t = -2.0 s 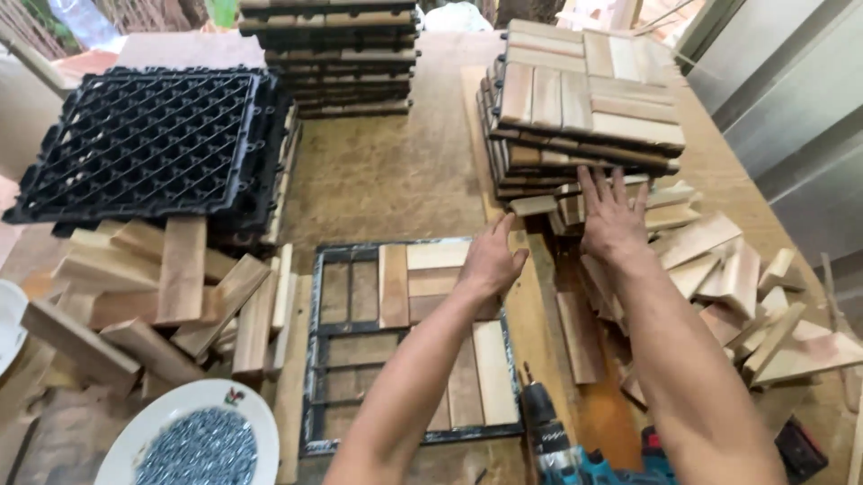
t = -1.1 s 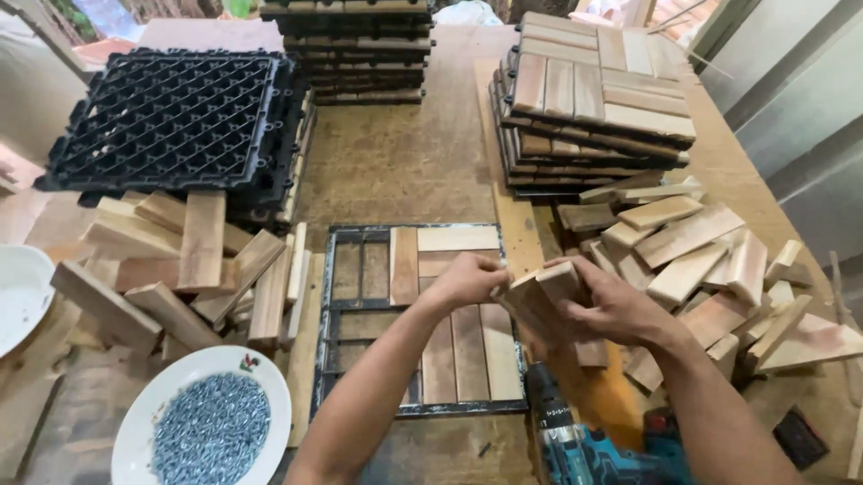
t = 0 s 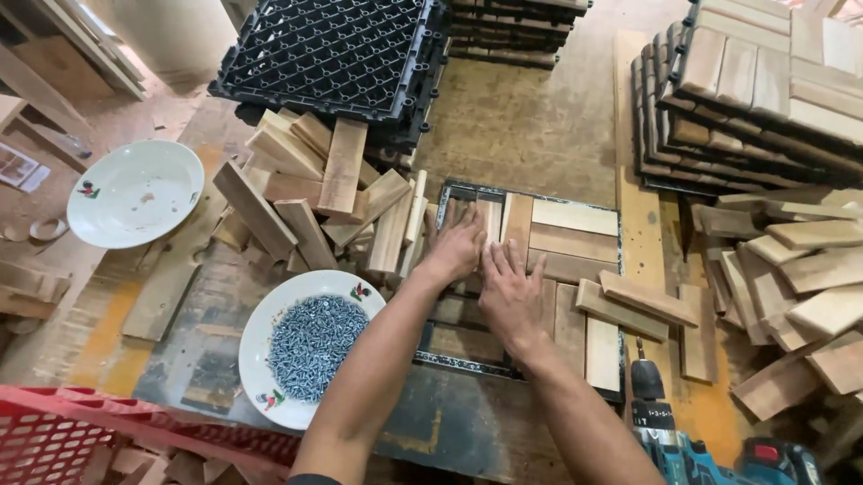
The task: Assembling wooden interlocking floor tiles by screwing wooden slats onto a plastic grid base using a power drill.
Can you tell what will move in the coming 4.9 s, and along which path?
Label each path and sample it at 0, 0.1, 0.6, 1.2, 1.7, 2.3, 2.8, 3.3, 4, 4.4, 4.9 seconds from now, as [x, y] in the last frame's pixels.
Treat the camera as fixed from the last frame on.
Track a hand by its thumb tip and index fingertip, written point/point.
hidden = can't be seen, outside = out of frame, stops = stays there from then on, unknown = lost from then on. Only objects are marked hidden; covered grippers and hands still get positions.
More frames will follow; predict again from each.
reddish brown wooden slat: [649, 299] [649, 299] [649, 299] [649, 299] [649, 299] [633, 290] [481, 214] [461, 211] [458, 219] stops
light wooden slat: [622, 311] [622, 311] [622, 311] [622, 311] [622, 311] [622, 311] [622, 311] [622, 311] [613, 302] [480, 277] [484, 280]
left hand: [486, 232]/[482, 213] [491, 230]/[482, 208] [485, 215]/[481, 218] [498, 218]/[491, 197] [496, 224]/[491, 198] [497, 222]/[488, 198] [462, 194]/[463, 174] [461, 227]/[472, 208] [492, 249]/[477, 217] [457, 273]/[458, 238] [454, 290]/[443, 257]
right hand: [485, 277]/[484, 252] [490, 279]/[487, 251] [487, 249]/[480, 233] [494, 256]/[488, 232] [489, 280]/[478, 241] [667, 307]/[643, 279] [464, 238]/[492, 218] [454, 258]/[460, 240] [629, 321]/[620, 282] [490, 291]/[490, 265] [487, 299]/[520, 271]

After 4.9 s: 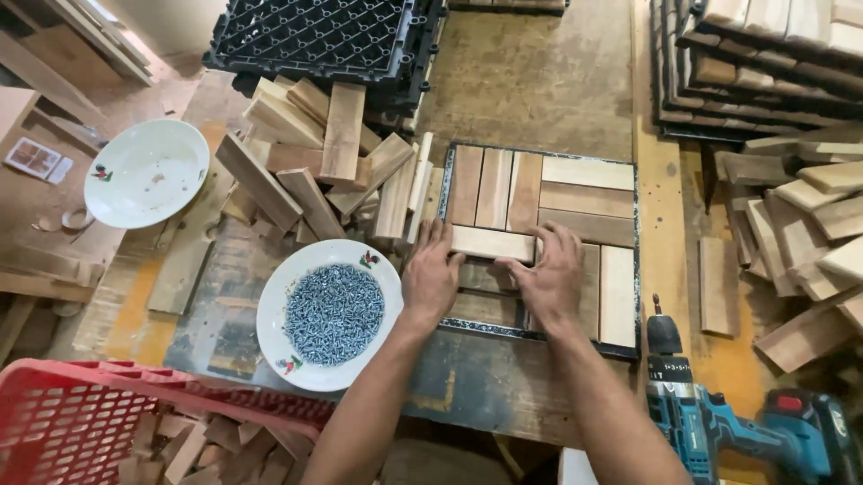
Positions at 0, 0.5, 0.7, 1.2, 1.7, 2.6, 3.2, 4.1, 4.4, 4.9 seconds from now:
pinkish wooden slat: hidden hidden hidden [830, 259] [487, 275] stops
brown wooden slat: hidden hidden hidden hidden hidden hidden [821, 166] [487, 305] [472, 305] [472, 305]
left hand: [463, 256]/[450, 224] [530, 282]/[496, 231] [579, 295]/[557, 253] [657, 313]/[660, 276] [470, 271]/[440, 240] [541, 305]/[512, 247] [491, 311]/[477, 262] [505, 345]/[458, 267] [510, 356]/[455, 270] [424, 135]/[411, 107]
right hand: [496, 263]/[529, 233] [525, 256]/[544, 234] [659, 246]/[687, 224] [795, 272]/[824, 276] [504, 309]/[522, 261] [543, 290]/[559, 248] [822, 179]/[830, 181] [485, 320]/[517, 264] [466, 250]/[493, 204] [478, 363]/[497, 301]

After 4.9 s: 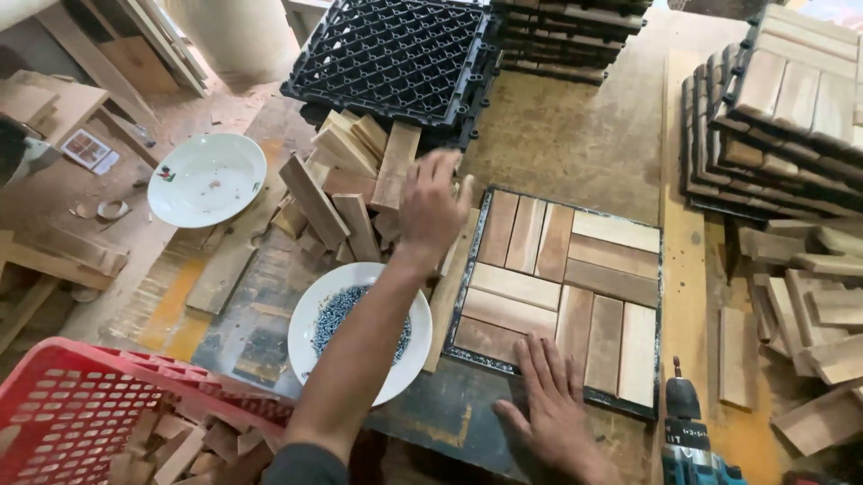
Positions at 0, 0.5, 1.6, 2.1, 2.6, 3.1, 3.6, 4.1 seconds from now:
black plastic grid base: [391, 57] [389, 35] [554, 242] [560, 281] [595, 347] [583, 304] [575, 298] [569, 300]
teal cordless drill: [694, 455] [694, 455] [694, 455] outside [787, 482] stops
left hand: [472, 178]/[463, 153] [426, 70]/[440, 69] [475, 263]/[452, 234] [482, 282]/[475, 266] [573, 245]/[569, 241] [577, 325]/[560, 265] [531, 349]/[493, 294] [513, 346]/[489, 299]
right hand: [495, 401]/[520, 342] [492, 395]/[520, 338] [643, 354]/[664, 324] outside/[703, 436] [744, 415]/[740, 363] [641, 453]/[646, 423] [641, 427]/[665, 390] [626, 425]/[640, 400]

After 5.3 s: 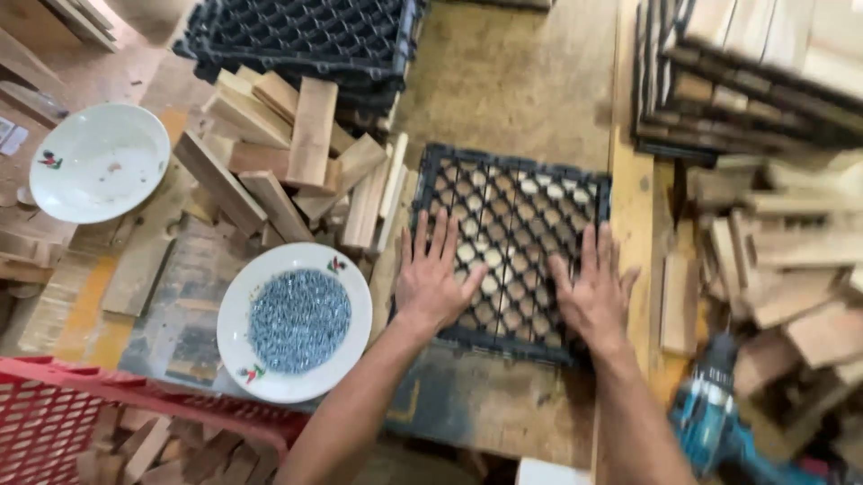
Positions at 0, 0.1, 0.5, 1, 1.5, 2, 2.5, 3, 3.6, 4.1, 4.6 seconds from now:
left hand: [488, 270]/[453, 219] [488, 266]/[453, 219] [553, 247]/[531, 203] [554, 247]/[532, 206] [543, 255]/[529, 206] [525, 263]/[528, 220] [551, 249]/[528, 205] [488, 197]/[454, 155] [491, 209]/[451, 161] [482, 297]/[453, 227] [421, 291]/[417, 247]
right hand: [552, 258]/[587, 227] [547, 257]/[585, 226] [563, 250]/[592, 227] [545, 117]/[569, 89] [445, 33]/outside [455, 109]/[477, 85] [553, 212]/[577, 181] [540, 277]/[565, 241] [511, 307]/[536, 266] [512, 307]/[538, 262] [733, 461]/[746, 382]

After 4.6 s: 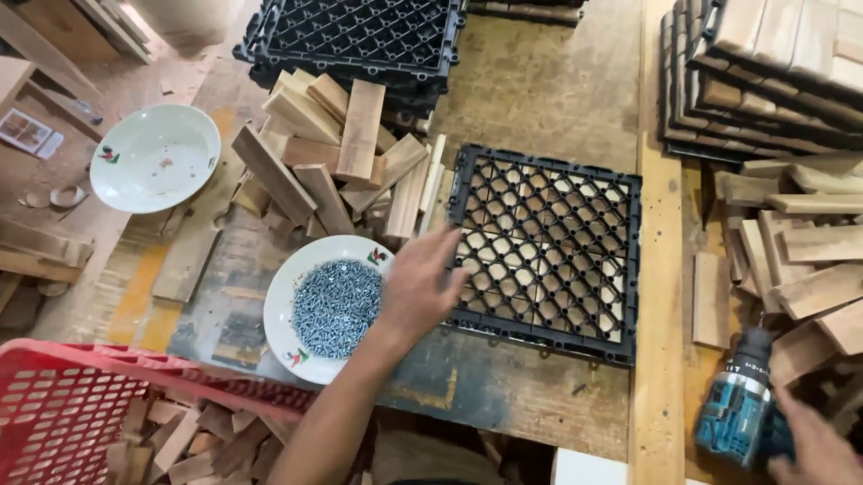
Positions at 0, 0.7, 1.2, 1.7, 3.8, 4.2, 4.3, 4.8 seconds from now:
teal cordless drill: [739, 415] hidden hidden [725, 393] [746, 397] [724, 329] [692, 311] [646, 294]
handful of small screws: hidden [348, 306] [318, 305] [320, 335] hidden [517, 241] [517, 245] [500, 239]
left hand: [464, 272]/[460, 231] [361, 304]/[361, 299] [314, 295]/[316, 291] [325, 317]/[335, 308] [537, 232]/[531, 230] [525, 212]/[531, 221] [523, 211]/[527, 217] [506, 214]/[507, 212]

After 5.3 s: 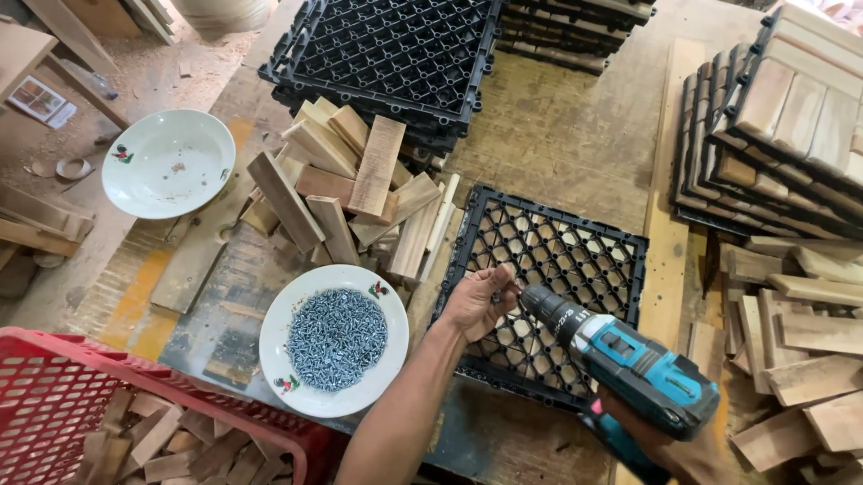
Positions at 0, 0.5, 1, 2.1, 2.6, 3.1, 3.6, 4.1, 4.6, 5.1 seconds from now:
teal cordless drill: [641, 373] [626, 250] [560, 174] [511, 174] [666, 268] [656, 268] [640, 229] [608, 182] [585, 151] [589, 182]
handful of small screws: [498, 294] hidden hidden hidden [515, 249] [516, 243] [514, 250] hidden hidden hidden
left hand: [506, 268]/[510, 280] [526, 256]/[495, 245] [534, 277]/[480, 231] [534, 273]/[488, 242] [516, 231]/[518, 230] [519, 212]/[520, 222] [522, 213]/[534, 233] [512, 234]/[526, 239] [530, 246]/[524, 244] [539, 246]/[541, 245]
right hand: [605, 399]/[618, 366] [612, 288]/[614, 269] [566, 216]/[568, 213] [509, 205]/[523, 189] [625, 295]/[633, 299] [614, 297]/[631, 310] [615, 263]/[614, 239] [598, 227]/[606, 220] [587, 197]/[588, 190] [576, 222]/[583, 221]

